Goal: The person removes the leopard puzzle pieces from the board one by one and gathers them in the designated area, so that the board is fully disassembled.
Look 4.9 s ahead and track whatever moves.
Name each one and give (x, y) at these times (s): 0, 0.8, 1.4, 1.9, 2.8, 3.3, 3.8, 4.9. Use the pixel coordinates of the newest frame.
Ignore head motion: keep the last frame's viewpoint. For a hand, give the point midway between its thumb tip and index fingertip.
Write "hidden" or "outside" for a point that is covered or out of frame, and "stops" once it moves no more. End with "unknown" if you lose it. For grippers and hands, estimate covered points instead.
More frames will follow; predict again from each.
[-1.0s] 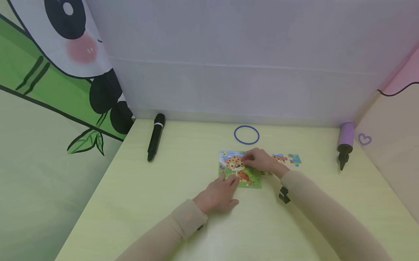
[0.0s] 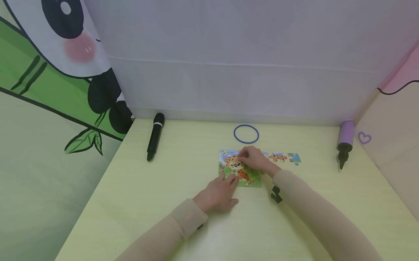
leopard face puzzle piece: (238, 166) (240, 163) (260, 162) (280, 166) (282, 169) stops
right hand: (232, 158) (234, 155) (253, 154) (272, 157) (274, 161) (275, 161) (263, 159) (241, 162)

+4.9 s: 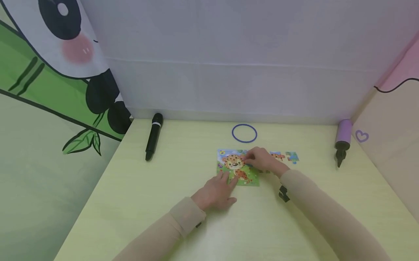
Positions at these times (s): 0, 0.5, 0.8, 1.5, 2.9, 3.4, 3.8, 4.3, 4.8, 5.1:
blue-green edge puzzle piece: (251, 167) (251, 167) (251, 166) (255, 164) (297, 169) stops
right hand: (238, 161) (238, 161) (238, 161) (244, 157) (285, 165) (285, 164) (279, 163) (247, 166) (226, 166) (222, 167)

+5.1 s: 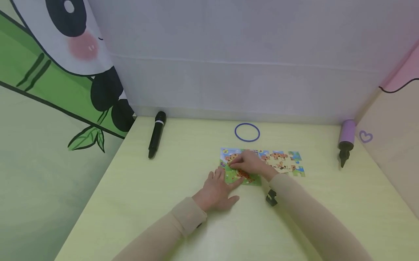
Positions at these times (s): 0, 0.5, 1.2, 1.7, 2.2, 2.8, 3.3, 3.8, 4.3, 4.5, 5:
green grass corner puzzle piece: (230, 175) (230, 175) (229, 175) (230, 172) (253, 172) (269, 180) stops
right hand: (224, 166) (223, 166) (222, 166) (224, 165) (245, 163) (263, 172) (262, 172) (261, 170) (242, 168) (235, 169) (231, 171)

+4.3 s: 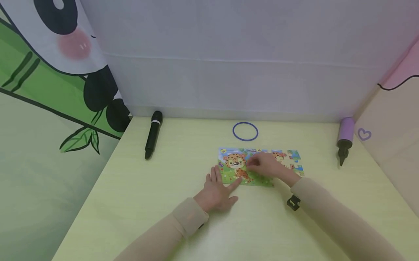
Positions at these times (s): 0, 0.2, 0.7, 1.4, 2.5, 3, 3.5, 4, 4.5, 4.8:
leopard body puzzle piece: (240, 175) (240, 175) (240, 177) (240, 177) (242, 176) (262, 174) (281, 180) (285, 182) stops
right hand: (241, 168) (234, 169) (229, 172) (229, 171) (232, 169) (252, 168) (272, 175) (274, 176) (274, 175) (272, 172)

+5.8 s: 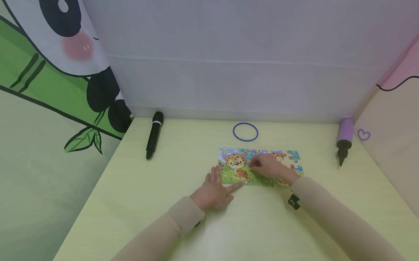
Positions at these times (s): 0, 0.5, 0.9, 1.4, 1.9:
green corner puzzle piece with tail: (253, 178) (254, 177) (258, 173) (299, 181) (302, 185)
right hand: (243, 168) (244, 167) (253, 163) (290, 171) (293, 176)

